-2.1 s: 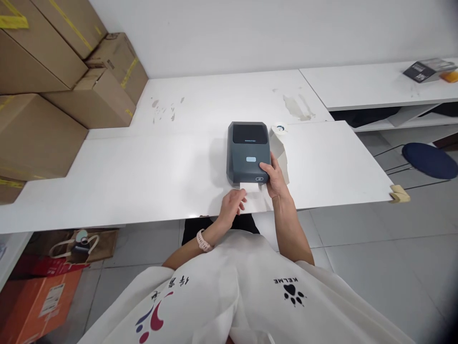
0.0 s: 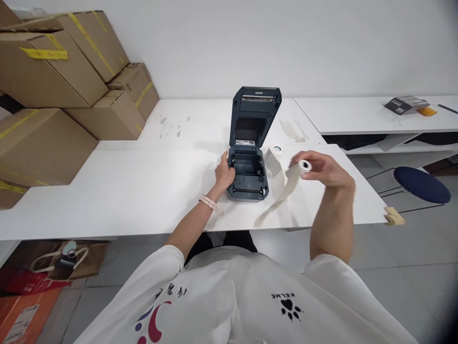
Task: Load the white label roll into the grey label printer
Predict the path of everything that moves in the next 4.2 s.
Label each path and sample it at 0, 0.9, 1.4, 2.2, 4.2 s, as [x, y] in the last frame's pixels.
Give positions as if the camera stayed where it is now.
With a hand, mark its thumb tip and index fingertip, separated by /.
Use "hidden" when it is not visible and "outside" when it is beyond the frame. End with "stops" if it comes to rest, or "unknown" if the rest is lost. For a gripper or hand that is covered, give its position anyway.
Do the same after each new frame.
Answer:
large white label roll: [276, 153] [276, 153] [263, 158] [242, 167] hidden
small thin white label roll: [303, 168] [293, 168] stops
left hand: [232, 171]/[228, 151] [231, 171]/[227, 151] [231, 170]/[227, 152] [231, 170]/[227, 152] [239, 180]/[235, 175]
right hand: [298, 175]/[292, 164] [280, 159]/[278, 144] unknown

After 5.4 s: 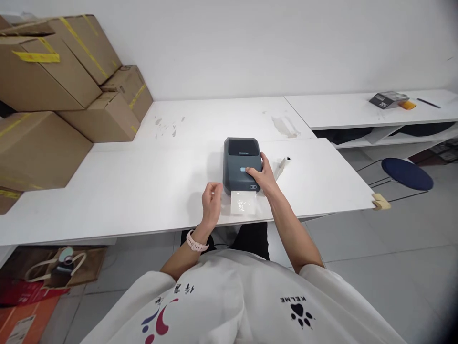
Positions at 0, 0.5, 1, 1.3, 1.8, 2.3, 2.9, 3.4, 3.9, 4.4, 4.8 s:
grey label printer: [243, 164] [243, 164] [243, 157] stops
large white label roll: hidden hidden [241, 160] [241, 160] [241, 158] [271, 144] [269, 148] stops
small thin white label roll: [286, 161] [286, 161] [286, 161] [286, 161] [286, 161] [286, 161] [284, 160] [239, 155] [237, 163] stops
left hand: [223, 184]/[224, 188] [217, 171]/[222, 166] [222, 142]/[223, 133] [228, 165]/[223, 155] [227, 166]/[226, 158] [226, 165]/[225, 158] [227, 165]/[226, 157] [227, 165]/[226, 158] [232, 164]/[226, 157] [230, 166]/[227, 156] [233, 163]/[226, 156]
right hand: [246, 168]/[261, 152] [272, 164]/[262, 158] [274, 129]/[271, 116] [251, 124]/[260, 106] [245, 168]/[235, 151] [266, 148]/[270, 137] [285, 162]/[281, 157] [234, 159]/[230, 153] [245, 183]/[237, 180] [239, 184]/[233, 179] [238, 189]/[233, 180]

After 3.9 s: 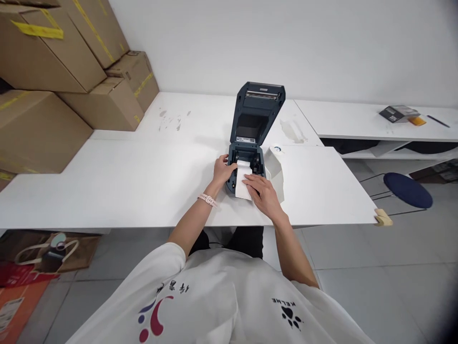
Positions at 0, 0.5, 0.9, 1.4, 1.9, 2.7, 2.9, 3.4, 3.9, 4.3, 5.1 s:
grey label printer: [247, 157] [247, 157] [247, 157] [247, 157] [247, 157] [249, 167] [248, 166] [248, 166] [248, 166] [251, 165] [248, 158]
left hand: [236, 165]/[230, 156] [234, 166]/[232, 156] [238, 164]/[231, 156] [239, 164]/[231, 156] [243, 184]/[230, 169] unknown
right hand: [249, 186]/[240, 183] [242, 187]/[236, 181] [241, 192]/[237, 182] [241, 193]/[238, 183] [291, 94]/[287, 86] [259, 178]/[271, 163] [258, 179]/[264, 163] [259, 176]/[264, 164] [253, 171]/[269, 153] [287, 158]/[281, 142] [248, 165]/[242, 164]

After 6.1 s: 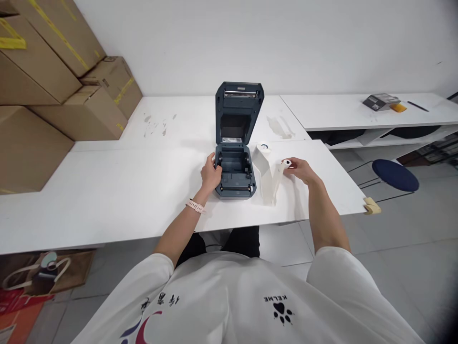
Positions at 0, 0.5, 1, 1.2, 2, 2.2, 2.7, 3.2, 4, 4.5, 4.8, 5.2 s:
grey label printer: [235, 158] [235, 158] [235, 158] [235, 158] [235, 158] [235, 158] [235, 158] [235, 158] [236, 166] stops
large white label roll: [263, 151] [263, 150] [241, 155] [232, 158] [233, 162] stops
left hand: [217, 168]/[214, 153] [218, 168]/[215, 152] [218, 169]/[215, 152] [218, 169]/[215, 152] [217, 168]/[217, 154] [217, 168]/[218, 154] [218, 167]/[217, 155] [226, 185]/[217, 174] [227, 172]/[217, 164] [227, 175]/[222, 169] [227, 198]/[223, 202] [229, 204]/[225, 218]
right hand: [283, 172]/[283, 163] [264, 159]/[261, 148] unknown

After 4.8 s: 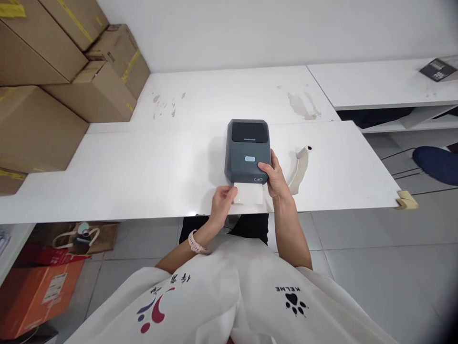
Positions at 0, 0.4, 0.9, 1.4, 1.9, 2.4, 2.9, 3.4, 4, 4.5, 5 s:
large white label roll: [246, 145] [246, 145] [246, 145] [246, 145] [246, 145] [253, 139] [282, 133] stops
small thin white label roll: [306, 151] [306, 151] [306, 151] [306, 151] [306, 151] [306, 151] [306, 151] [306, 151] [248, 137] [241, 151] [244, 151]
left hand: [237, 183]/[233, 187] [239, 189]/[235, 204] [223, 162]/[226, 154] [228, 136]/[227, 121] [230, 152]/[233, 138] [229, 153]/[233, 138] [230, 153]/[232, 137] [230, 153]/[232, 138] [230, 153]/[233, 138] [232, 152]/[232, 136] [238, 149]/[229, 134]
right hand: [259, 162]/[266, 146] [253, 155]/[271, 134] [275, 159]/[272, 149] [290, 116]/[290, 97] [253, 119]/[254, 98] [255, 154]/[243, 130] [282, 142]/[281, 123] [305, 159]/[302, 144] [248, 145]/[243, 137] [247, 163]/[240, 161] [248, 172]/[239, 169]

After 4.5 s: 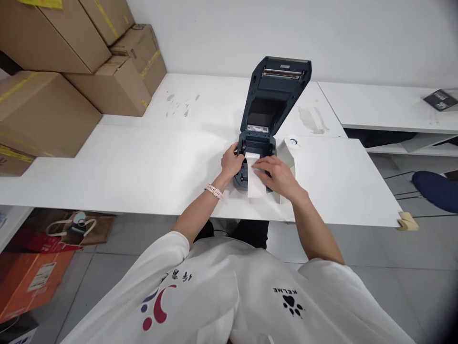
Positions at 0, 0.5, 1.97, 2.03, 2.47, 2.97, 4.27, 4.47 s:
grey label printer: [257, 147] [257, 147] [261, 156] [259, 157] [259, 157] [258, 158] [260, 146] [261, 148]
right hand: [257, 169]/[249, 166] [258, 178]/[249, 174] [272, 166]/[278, 154] [270, 168]/[282, 154] [268, 169]/[277, 154] [267, 170]/[277, 153] [289, 98]/[299, 77] [262, 133]/[257, 132]

